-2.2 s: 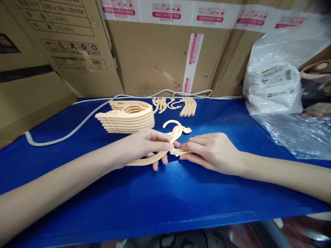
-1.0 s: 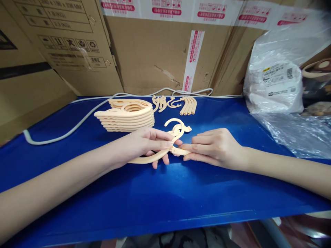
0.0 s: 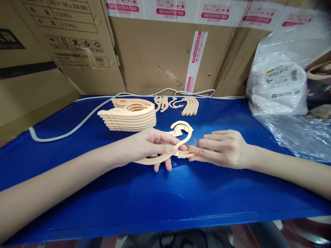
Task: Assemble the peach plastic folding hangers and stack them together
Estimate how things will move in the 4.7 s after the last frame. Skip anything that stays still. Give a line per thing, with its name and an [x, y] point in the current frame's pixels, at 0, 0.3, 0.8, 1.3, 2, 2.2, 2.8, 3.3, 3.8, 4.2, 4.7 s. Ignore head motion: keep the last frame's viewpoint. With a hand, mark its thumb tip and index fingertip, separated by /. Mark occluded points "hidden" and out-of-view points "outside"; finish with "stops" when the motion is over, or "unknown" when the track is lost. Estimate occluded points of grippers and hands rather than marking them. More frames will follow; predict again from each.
peach hanger arm with hook: [167, 156] [167, 155] [166, 150] [173, 146] [167, 151] stops
plain peach hanger arm: [186, 156] [186, 154] [186, 148] [187, 148] [191, 145] [191, 144] [189, 144] [187, 145] [186, 148] stops
left hand: [181, 150]/[188, 152] [182, 147]/[188, 150] [184, 144]/[187, 144] [184, 139]/[184, 145] [182, 140]/[187, 142] [185, 138]/[187, 138] [182, 137]/[190, 137] [181, 136]/[187, 137] [180, 140]/[187, 144] [181, 140]/[188, 143] [184, 140]/[188, 143]
right hand: [194, 158]/[190, 149] [192, 157]/[188, 148] [192, 153]/[186, 146] [193, 157]/[189, 154] [197, 150]/[192, 141] [196, 149]/[192, 140] [193, 148]/[190, 140] [191, 149]/[189, 142] [190, 152]/[189, 146] [190, 153]/[189, 147] [190, 155]/[185, 149]

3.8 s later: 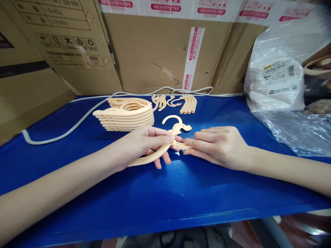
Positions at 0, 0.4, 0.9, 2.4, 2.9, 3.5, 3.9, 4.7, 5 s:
peach hanger arm with hook: [161, 150] [162, 150] [164, 150] [177, 139] [179, 145] [177, 144] [174, 150] [174, 149] [179, 152]
plain peach hanger arm: [183, 147] [183, 146] [183, 147] [191, 146] [196, 142] [194, 130] [191, 127] [193, 125] [189, 118]
left hand: [176, 139]/[184, 142] [178, 138]/[185, 142] [180, 139]/[185, 141] [170, 147]/[164, 158] [178, 159]/[160, 160] [179, 156]/[162, 159] [184, 155]/[168, 158] [183, 154]/[170, 155] [182, 157]/[173, 153]
right hand: [187, 151]/[186, 144] [188, 152]/[186, 146] [188, 154]/[183, 148] [186, 155]/[194, 146] [187, 162]/[193, 131] [192, 156]/[189, 143] [192, 152]/[183, 137] [193, 147]/[186, 140] [192, 135]/[191, 137]

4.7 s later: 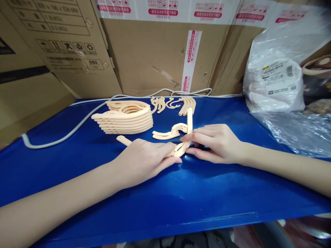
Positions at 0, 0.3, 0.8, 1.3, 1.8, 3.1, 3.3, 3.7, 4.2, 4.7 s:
peach hanger arm with hook: [171, 153] [176, 155] [185, 156] [187, 153] [195, 146] [195, 143] [195, 143] [192, 143] [182, 142] [181, 146]
plain peach hanger arm: [190, 128] [186, 122] [188, 117] [186, 114] [189, 118] [189, 124] [188, 124] [186, 125] [180, 125] [193, 116]
small peach hanger end clip: [167, 136] [167, 136] [167, 136] [167, 136] [167, 136] [155, 144] [155, 142] [155, 142] [154, 143] [159, 138]
small peach hanger end clip: [176, 127] [176, 127] [176, 127] [176, 127] [176, 127] [157, 136] stops
left hand: [180, 158]/[167, 158] [179, 161]/[170, 156] [178, 162]/[174, 157] [177, 159]/[175, 154] [175, 153]/[174, 149] [163, 154]/[158, 142] [163, 150]/[157, 141] [159, 143]/[153, 137] [159, 144]/[149, 140] [157, 139]/[152, 137]
right hand: [190, 151]/[183, 144] [188, 138]/[188, 140] [188, 128]/[192, 133] [195, 129]/[190, 130] [196, 124]/[197, 125] [192, 125]/[186, 125] [192, 125]/[186, 124] [189, 127]/[183, 124] [184, 147]/[182, 144] [187, 151]/[182, 147]

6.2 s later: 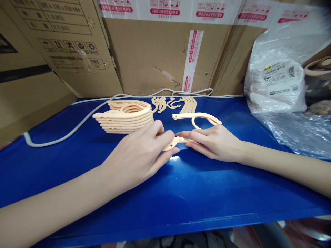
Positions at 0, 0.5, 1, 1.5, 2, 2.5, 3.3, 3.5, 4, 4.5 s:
peach hanger arm with hook: [188, 141] [186, 142] [186, 150] [184, 146] [184, 146] [181, 147] stops
plain peach hanger arm: [198, 115] [199, 113] [198, 115] [195, 115] [194, 118] [190, 124] stops
small peach hanger end clip: [172, 144] [170, 142] [177, 149] [171, 147] [173, 147] [170, 148] [168, 150] [166, 152] stops
left hand: [174, 146]/[167, 145] [173, 145]/[166, 150] [177, 151]/[172, 156] [174, 150]/[165, 152] [170, 148]/[163, 150] [171, 149]/[160, 148] [171, 150]/[160, 151] [171, 151]/[161, 149] [172, 151]/[159, 152] [172, 150]/[159, 154]
right hand: [189, 144]/[178, 136] [190, 147]/[186, 141] [190, 153]/[184, 143] [187, 152]/[182, 143] [187, 151]/[181, 144] [183, 152]/[180, 151] [183, 153]/[181, 151] [183, 154]/[180, 151] [184, 153]/[177, 150] [184, 153]/[177, 150]

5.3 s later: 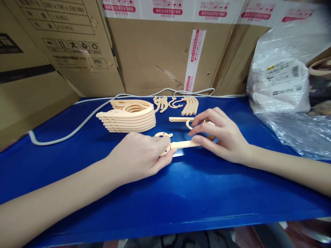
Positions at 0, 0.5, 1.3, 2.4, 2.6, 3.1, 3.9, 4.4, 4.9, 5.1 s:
peach hanger arm with hook: [188, 144] [195, 140] [195, 144] [196, 158] [197, 158] [197, 158] [196, 155] [195, 153] [194, 147] [194, 147]
plain peach hanger arm: [186, 119] [187, 120] [187, 119] [187, 113] [187, 114] [188, 115] [187, 119] [186, 119] [184, 128] [184, 130]
small peach hanger end clip: [165, 150] [165, 147] [171, 150] [182, 140] [188, 147] [191, 152] [192, 151] [180, 160] [184, 143] [184, 143]
left hand: [171, 148]/[160, 152] [171, 144]/[160, 146] [174, 152]/[162, 155] [178, 166]/[179, 167] [178, 165]/[180, 167] [177, 163]/[183, 163] [183, 167]/[181, 165] [179, 162]/[181, 164] [178, 155]/[180, 159] [177, 152]/[180, 158]
right hand: [195, 138]/[191, 138] [196, 122]/[191, 130] [196, 125]/[192, 129] [197, 124]/[189, 125] [198, 125]/[189, 125] [197, 125]/[189, 125] [196, 127]/[188, 127] [196, 129]/[187, 128] [200, 131]/[190, 135] [200, 132]/[189, 137]

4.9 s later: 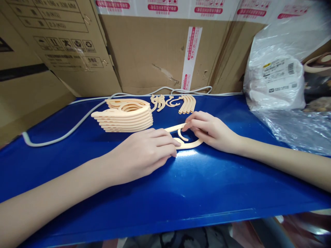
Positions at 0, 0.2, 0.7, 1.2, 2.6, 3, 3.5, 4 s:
peach hanger arm with hook: [189, 145] [189, 145] [191, 154] [195, 165] [174, 144] [169, 136] [168, 139] [168, 139]
plain peach hanger arm: [179, 127] [179, 128] [180, 136] [182, 144] [176, 153] [171, 143] [172, 150] [173, 150]
small peach hanger end clip: [178, 141] [179, 141] [187, 150] [188, 163] [176, 134] [174, 131] stops
small peach hanger end clip: [155, 133] [155, 133] [155, 133] [155, 133] hidden [204, 139] [206, 141] [206, 141]
left hand: [172, 154]/[175, 158] [170, 151]/[175, 157] [176, 161]/[186, 157] [179, 172]/[188, 170] [164, 142]/[169, 138] [161, 132]/[166, 136] [161, 130]/[163, 136] [163, 129]/[165, 134]
right hand: [195, 129]/[184, 133] [195, 130]/[184, 135] [192, 136]/[185, 141] [183, 136]/[177, 135] [203, 123]/[198, 126] [197, 145]/[188, 135] [201, 147]/[187, 144] [200, 148]/[192, 139]

